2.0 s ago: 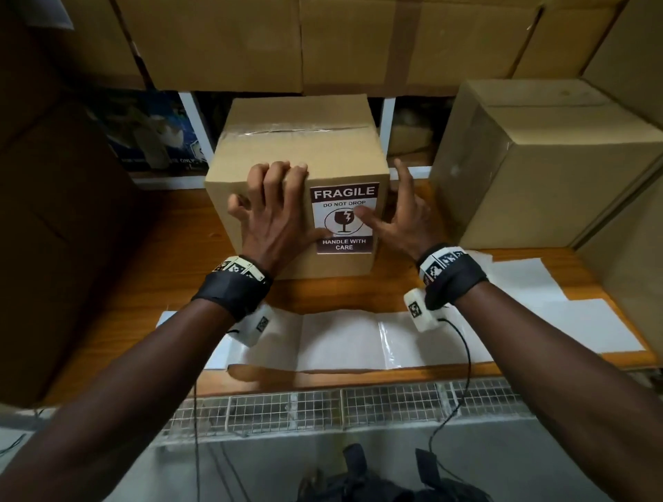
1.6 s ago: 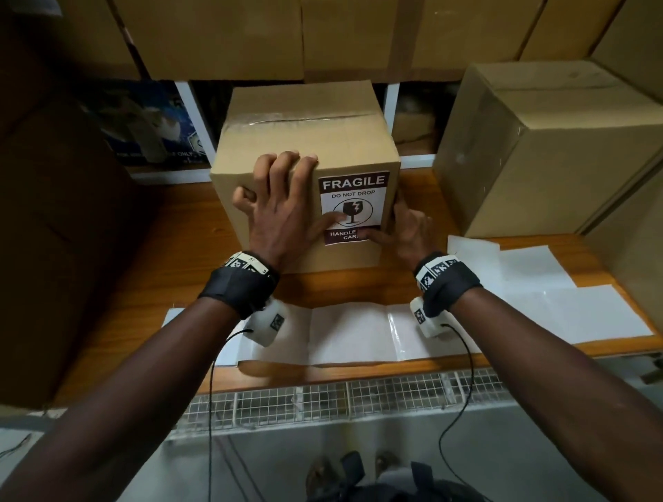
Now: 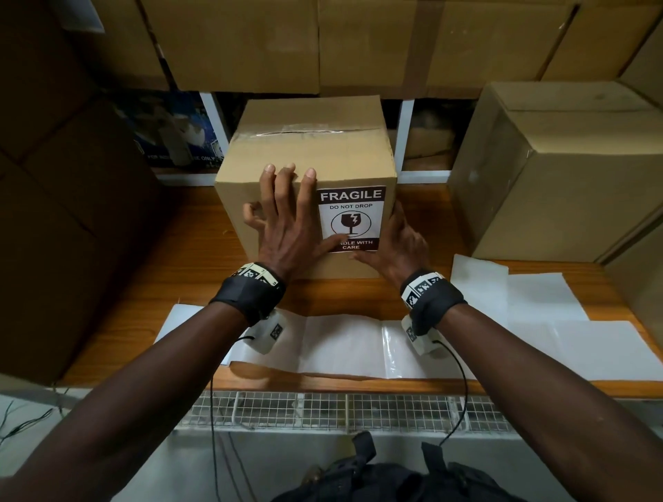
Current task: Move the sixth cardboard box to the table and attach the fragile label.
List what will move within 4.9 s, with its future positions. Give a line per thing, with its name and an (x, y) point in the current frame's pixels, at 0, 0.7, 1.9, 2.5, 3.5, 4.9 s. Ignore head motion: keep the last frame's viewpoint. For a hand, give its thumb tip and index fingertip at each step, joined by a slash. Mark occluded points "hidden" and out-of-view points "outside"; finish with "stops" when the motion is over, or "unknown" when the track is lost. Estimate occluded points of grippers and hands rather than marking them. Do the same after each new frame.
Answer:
cardboard box with fragile label: (308, 184) (308, 184) (308, 184) (312, 192) (198, 222) hidden
left hand: (348, 237)/(303, 175) (340, 237)/(290, 166) (300, 179)/(302, 168) (268, 241)/(252, 216) outside/(42, 205) unknown
right hand: (350, 253)/(395, 199) (357, 234)/(396, 184) (389, 174)/(387, 147) (368, 245)/(382, 217) (331, 350)/(386, 216) unknown

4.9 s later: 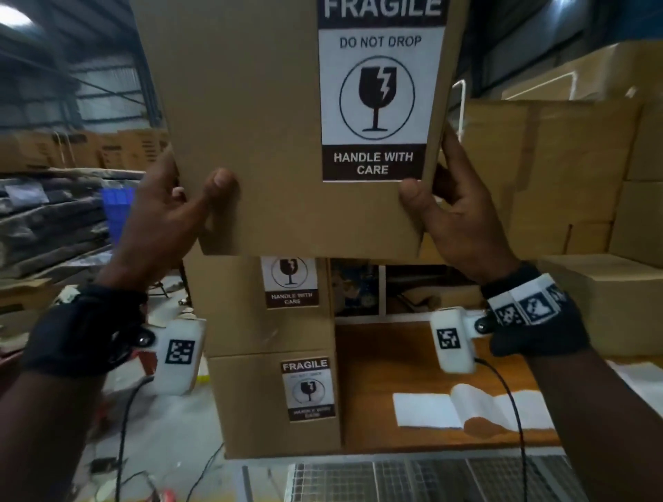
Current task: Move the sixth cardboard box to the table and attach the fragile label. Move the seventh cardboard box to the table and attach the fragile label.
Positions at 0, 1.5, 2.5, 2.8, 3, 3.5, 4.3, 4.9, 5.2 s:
cardboard box with fragile label: (306, 109) (238, 136) (241, 172) hidden hidden hidden hidden hidden hidden
taped brown cardboard box: (613, 305) (613, 305) (613, 305) (613, 305) (613, 305) (613, 305) (613, 305) (613, 305) (597, 304)
left hand: (219, 174)/(211, 145) (178, 222)/(189, 211) (208, 271)/(185, 246) (272, 373)/(261, 346) (318, 428)/(313, 397) outside/(532, 472) outside (626, 311)/(596, 302) (613, 303)/(580, 296)
right hand: (408, 182)/(440, 122) (311, 215)/(320, 195) (309, 266)/(325, 237) (327, 372)/(340, 345) (387, 426)/(391, 402) outside/(629, 480) outside outside (659, 303)/outside

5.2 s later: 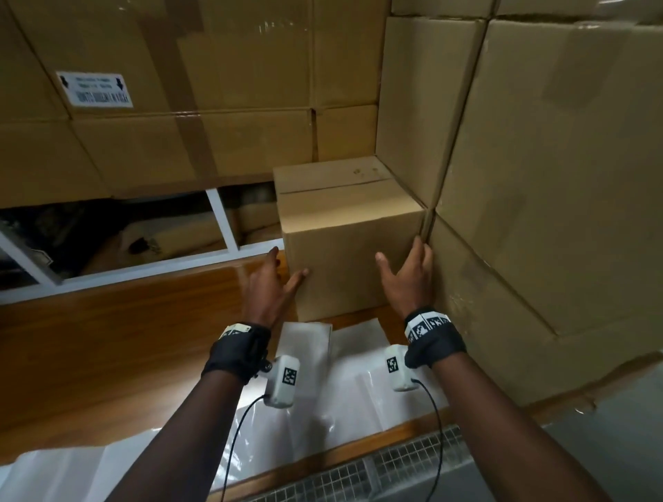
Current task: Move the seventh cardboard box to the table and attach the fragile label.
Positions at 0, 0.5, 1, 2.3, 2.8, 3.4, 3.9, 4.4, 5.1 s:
taped brown cardboard box: (350, 236) (342, 242) (344, 236) (97, 299) (87, 299) stops
long white strip of label backing paper: (259, 430) (259, 430) (259, 430) (259, 430) (259, 430) (280, 425) (325, 402) (318, 409) (300, 412)
left hand: (311, 266)/(286, 249) (297, 270)/(284, 248) (302, 264)/(285, 240) outside/(8, 323) outside outside/(40, 481) (182, 463)/(158, 446) (173, 455)/(157, 469) (96, 458)/(103, 477)
right hand: (380, 254)/(418, 237) (380, 258)/(411, 241) (381, 256)/(397, 230) (124, 328)/(179, 285) (111, 412)/(136, 382) (189, 467)/(211, 432) (289, 432)/(303, 399) (194, 433)/(193, 423) (162, 421)/(164, 405)

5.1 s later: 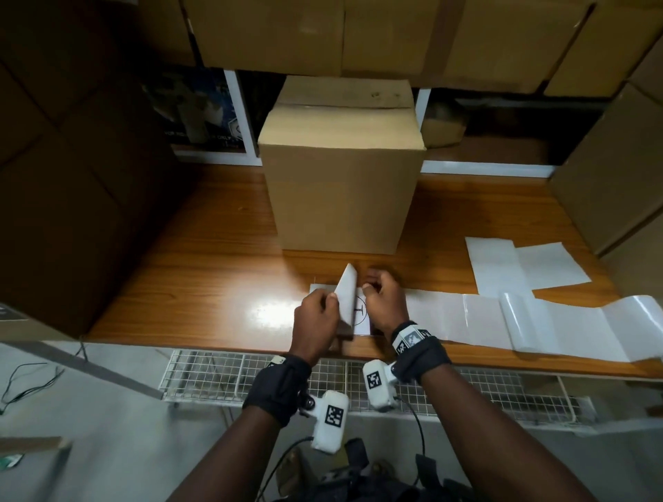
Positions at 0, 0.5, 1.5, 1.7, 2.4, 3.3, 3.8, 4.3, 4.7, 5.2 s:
long white strip of label backing paper: (477, 319) (447, 314) (447, 314) (447, 315) (439, 315) (440, 316) (453, 321) (449, 316) (449, 317) (443, 317)
fragile label sticker: (362, 311) (333, 311) (348, 311) (348, 311) (343, 312) (342, 313) (345, 313) (359, 299) (426, 264) (429, 267)
left hand: (333, 294)/(338, 309) (251, 292)/(262, 298) (316, 306)/(315, 288) (316, 306)/(315, 287) (299, 298)/(303, 290) (304, 306)/(307, 291) (302, 303)/(306, 293) (308, 311)/(307, 294) (308, 311)/(307, 297) (325, 279)/(325, 276)
right hand: (364, 286)/(362, 276) (310, 317)/(323, 288) (344, 301)/(347, 275) (365, 286)/(365, 270) (320, 293)/(309, 284) (318, 284)/(313, 289) (329, 280)/(325, 281) (375, 260)/(368, 251) (440, 217)/(430, 210) (449, 224)/(446, 216)

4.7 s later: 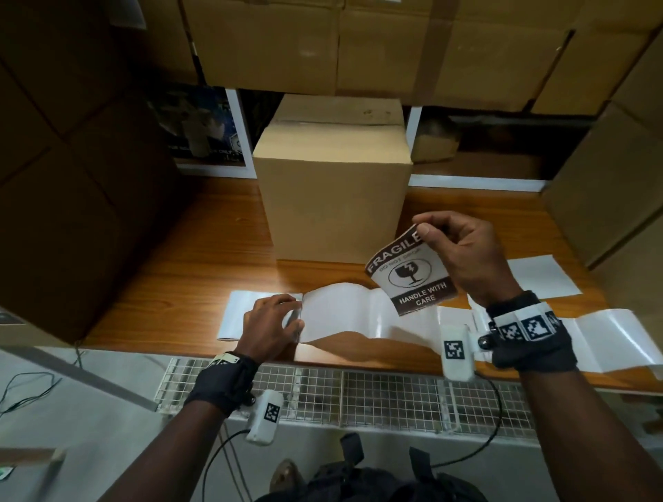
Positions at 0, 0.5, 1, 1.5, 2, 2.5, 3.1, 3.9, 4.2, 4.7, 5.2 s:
fragile label sticker: (410, 272) (418, 275) (366, 240) (363, 219) (369, 204) (368, 200) (370, 197) (367, 194) (367, 195) (366, 190) (366, 190)
left hand: (300, 319)/(300, 306) (317, 287)/(317, 285) (345, 214)/(341, 208) (341, 192)/(337, 192) (347, 179)/(338, 183) (348, 171)/(336, 181) (348, 172)/(335, 181) (339, 166)/(329, 154) (347, 164)/(331, 157) (353, 219)/(325, 160) (354, 200)/(327, 158)
right hand: (424, 226)/(415, 220) (434, 234)/(431, 226) (400, 204)/(399, 196) (396, 187)/(398, 184) (396, 174)/(399, 176) (396, 173)/(400, 179) (396, 173)/(400, 177) (389, 172)/(409, 153) (378, 169)/(405, 165) (386, 196)/(407, 160) (375, 191)/(402, 150)

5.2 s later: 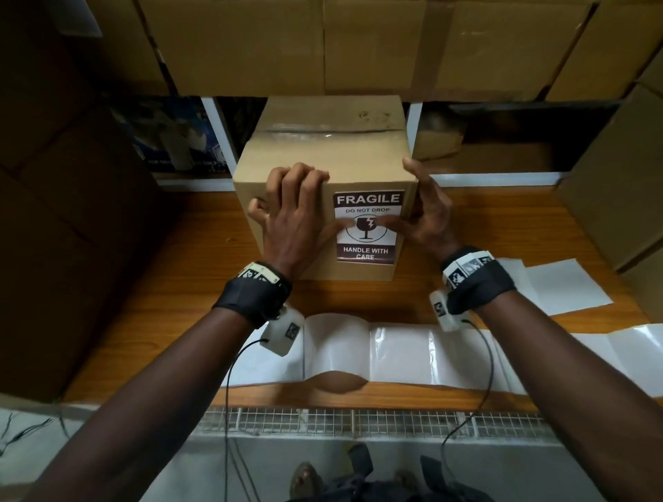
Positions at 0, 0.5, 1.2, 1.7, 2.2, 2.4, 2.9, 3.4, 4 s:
left hand: (354, 223)/(319, 177) (341, 246)/(312, 174) (346, 263)/(325, 178) (372, 252)/(331, 176) (339, 259)/(320, 178) (346, 246)/(306, 166) (338, 196)/(318, 167) (333, 181)/(319, 170) (315, 198)/(307, 170)
right hand: (377, 212)/(405, 160) (368, 214)/(396, 182) (366, 235)/(393, 212) (368, 254)/(403, 215) (388, 254)/(401, 219) (379, 231)/(408, 196) (401, 180)/(415, 200) (390, 190)/(403, 191) (413, 185)/(409, 188)

